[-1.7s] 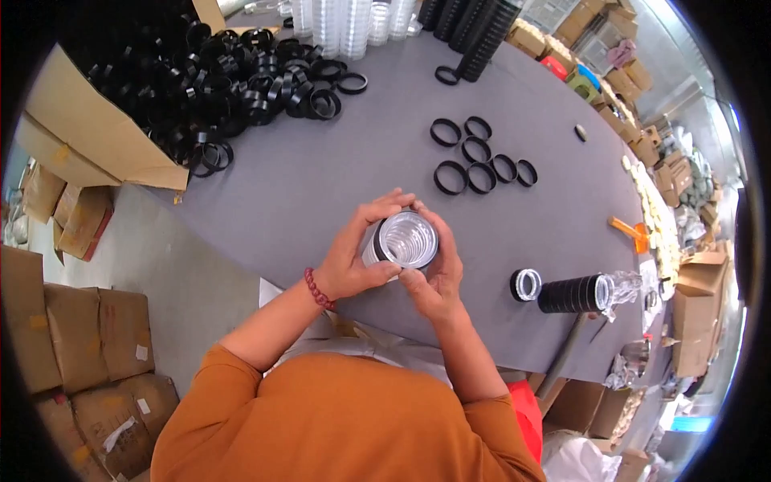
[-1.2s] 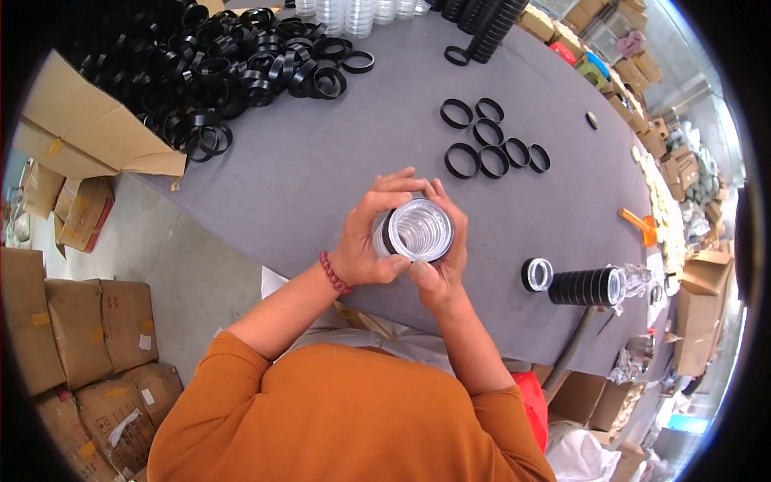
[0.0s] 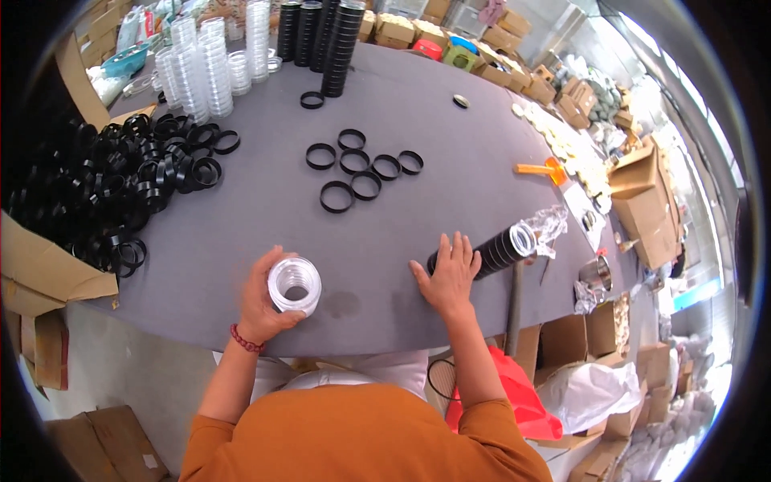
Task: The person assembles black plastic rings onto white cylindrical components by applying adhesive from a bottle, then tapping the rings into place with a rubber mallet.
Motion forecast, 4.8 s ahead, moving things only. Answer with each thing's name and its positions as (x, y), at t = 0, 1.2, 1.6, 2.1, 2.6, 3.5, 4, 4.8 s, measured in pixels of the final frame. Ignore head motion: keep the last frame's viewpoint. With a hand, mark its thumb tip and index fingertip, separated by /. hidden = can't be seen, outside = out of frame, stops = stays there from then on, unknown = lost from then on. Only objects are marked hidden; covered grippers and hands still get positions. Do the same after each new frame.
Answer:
stack of clear plastic lids: (294, 287) (295, 285) (298, 282) (299, 281) (300, 283) (293, 286) (297, 289) (301, 302)
black plastic ring: (336, 196) (302, 277) (295, 280) (295, 280) (294, 282) (428, 252) (453, 259) (454, 260)
black plastic ring: (411, 161) (411, 161) (411, 161) (411, 161) (411, 161) (411, 161) (411, 161) (420, 179)
left hand: (305, 317)/(278, 247) (291, 319)/(263, 234) (296, 305)/(280, 240) (297, 303)/(283, 246) (302, 312)/(289, 252) (308, 315)/(271, 239) (310, 320)/(280, 250) (318, 339)/(287, 265)
right hand: (423, 262)/(449, 233) (306, 314)/(321, 229) (296, 314)/(310, 238) (296, 313)/(308, 240) (309, 306)/(309, 251) (410, 249)/(431, 220) (441, 260)/(463, 238) (420, 195)/(418, 165)

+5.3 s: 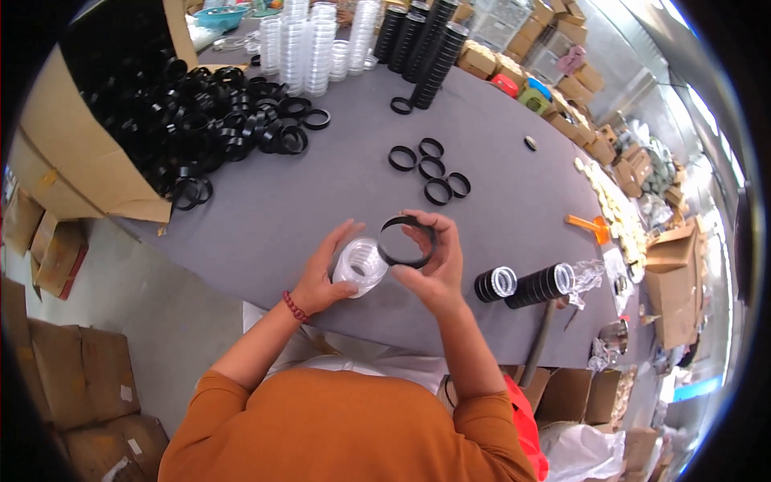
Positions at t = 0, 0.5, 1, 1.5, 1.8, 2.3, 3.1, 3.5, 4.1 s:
stack of clear plastic lids: (360, 266) (361, 265) (361, 266) (358, 268) (359, 274) (338, 260) (352, 276) (356, 281) (357, 272)
black plastic ring: (406, 241) (367, 260) (363, 262) (360, 264) (360, 270) (351, 260) (507, 281) stops
black plastic ring: (437, 192) (437, 192) (437, 192) (437, 192) (437, 192) (437, 192) (437, 192) (423, 195) (378, 260)
right hand: (392, 270)/(418, 215) (352, 293)/(380, 232) (348, 293)/(376, 234) (356, 288)/(372, 237) (355, 294)/(370, 245) (328, 273)/(347, 227) (447, 250)/(486, 224) (408, 203)/(442, 187) (368, 292)/(394, 232)

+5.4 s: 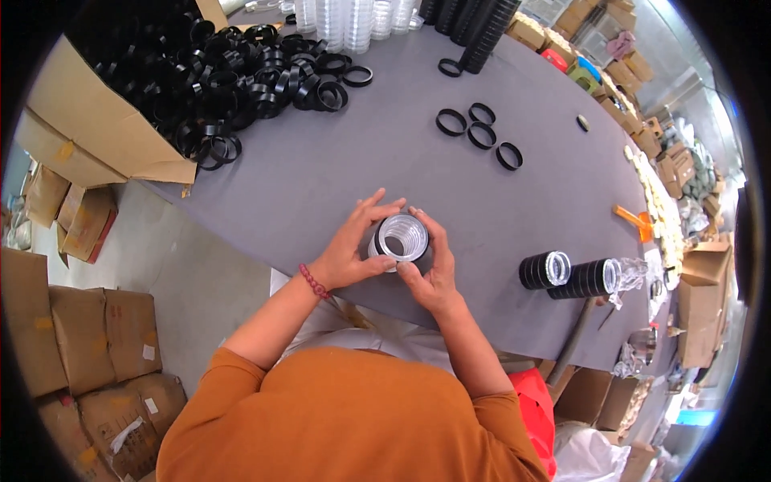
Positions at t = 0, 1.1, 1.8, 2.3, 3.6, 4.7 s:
black plastic ring: (400, 237) (521, 246) (564, 264) stops
black plastic ring: (510, 155) (510, 155) (510, 155) (511, 158) (405, 238) (398, 240)
left hand: (394, 264)/(397, 209) (385, 264)/(371, 187) (393, 273)/(388, 202) (400, 280)/(397, 212) (394, 264)/(396, 200) (388, 263)/(391, 214)
right hand: (396, 263)/(420, 214) (496, 232)/(526, 213) (547, 259)/(569, 243) (499, 170)/(521, 147) (386, 266)/(423, 205) (389, 266)/(411, 213)

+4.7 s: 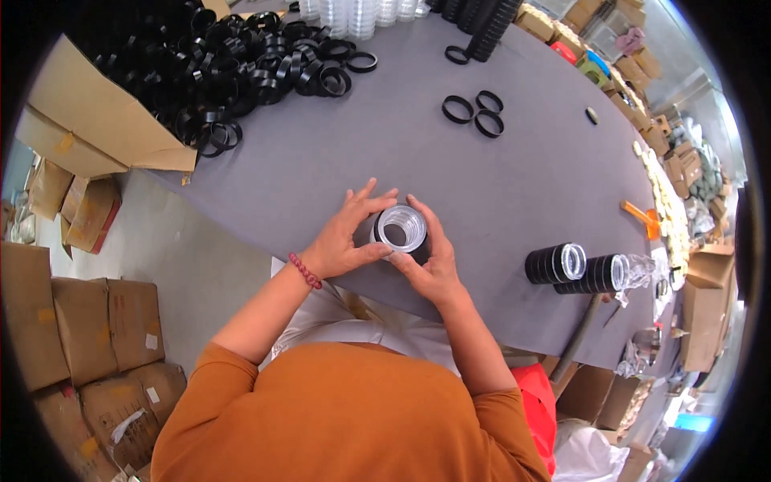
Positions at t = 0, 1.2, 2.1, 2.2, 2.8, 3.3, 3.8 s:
stack of clear plastic lids: (399, 229) (395, 237) (404, 230) (384, 227) (386, 233) (396, 245) (398, 251)
black plastic ring: (400, 229) (398, 235) (408, 229) (392, 230) (575, 253) (577, 257) (579, 261)
left hand: (389, 253)/(393, 203) (384, 263)/(391, 211) (394, 257)/(396, 198) (391, 258)/(387, 189) (389, 264)/(385, 196) (399, 275)/(396, 210) (400, 283)/(395, 216)
right hand: (391, 256)/(414, 202) (390, 265)/(402, 209) (387, 250)/(411, 197) (380, 246)/(397, 197) (562, 249)/(590, 235) (539, 225)/(573, 196) (468, 144)/(508, 120)

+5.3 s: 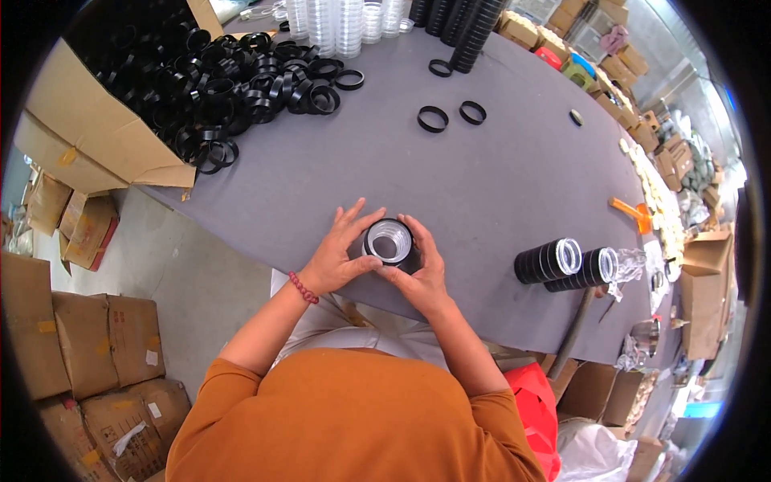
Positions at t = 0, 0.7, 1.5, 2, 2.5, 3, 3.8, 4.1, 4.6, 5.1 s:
left hand: (382, 267)/(381, 214) (380, 266)/(379, 217) (381, 275)/(385, 225) (384, 280)/(383, 231) (381, 271)/(380, 225) (378, 279)/(383, 228) (383, 271)/(384, 224) (382, 282)/(389, 230) (393, 278)/(378, 230) (391, 281)/(394, 229)
right hand: (381, 269)/(407, 218) (384, 268)/(403, 220) (394, 277)/(400, 228) (395, 273)/(404, 230) (389, 271)/(404, 230) (387, 279)/(402, 235) (388, 274)/(406, 229) (387, 280)/(405, 235) (401, 277)/(409, 230) (399, 281)/(413, 235)

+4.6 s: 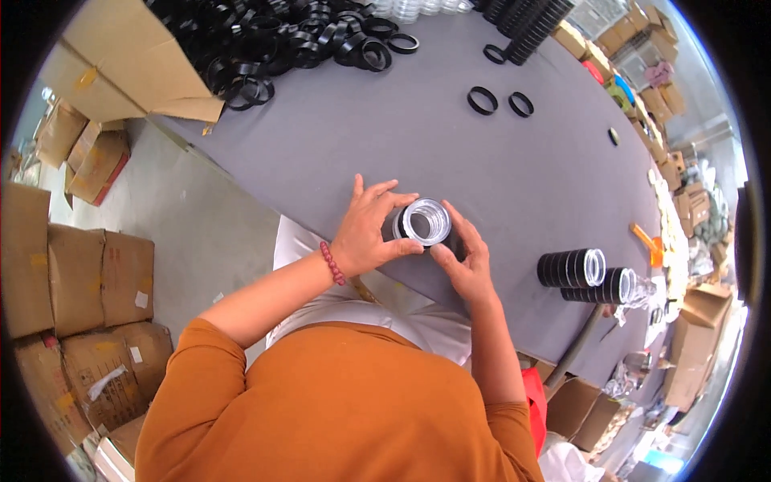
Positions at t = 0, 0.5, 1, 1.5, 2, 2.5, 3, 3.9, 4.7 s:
black plastic ring: (424, 223) (430, 227) (541, 228) (597, 272) (599, 264) stops
black plastic ring: (482, 100) (482, 100) (482, 100) (482, 100) (480, 103) (441, 147) (431, 205) (424, 215) (422, 214)
left hand: (420, 251)/(412, 200) (416, 255)/(428, 202) (405, 251)/(412, 175) (405, 259)/(420, 192) (409, 261)/(426, 194) (417, 236)/(411, 169) (414, 230)/(425, 178) (406, 241)/(423, 193) (406, 240)/(421, 191)
right hand: (427, 253)/(443, 206) (423, 256)/(446, 211) (513, 231)/(560, 215) (581, 265)/(611, 258) (464, 112)/(499, 96) (430, 171)/(451, 128) (421, 238)/(448, 183) (415, 248)/(441, 198) (412, 248)/(439, 197)

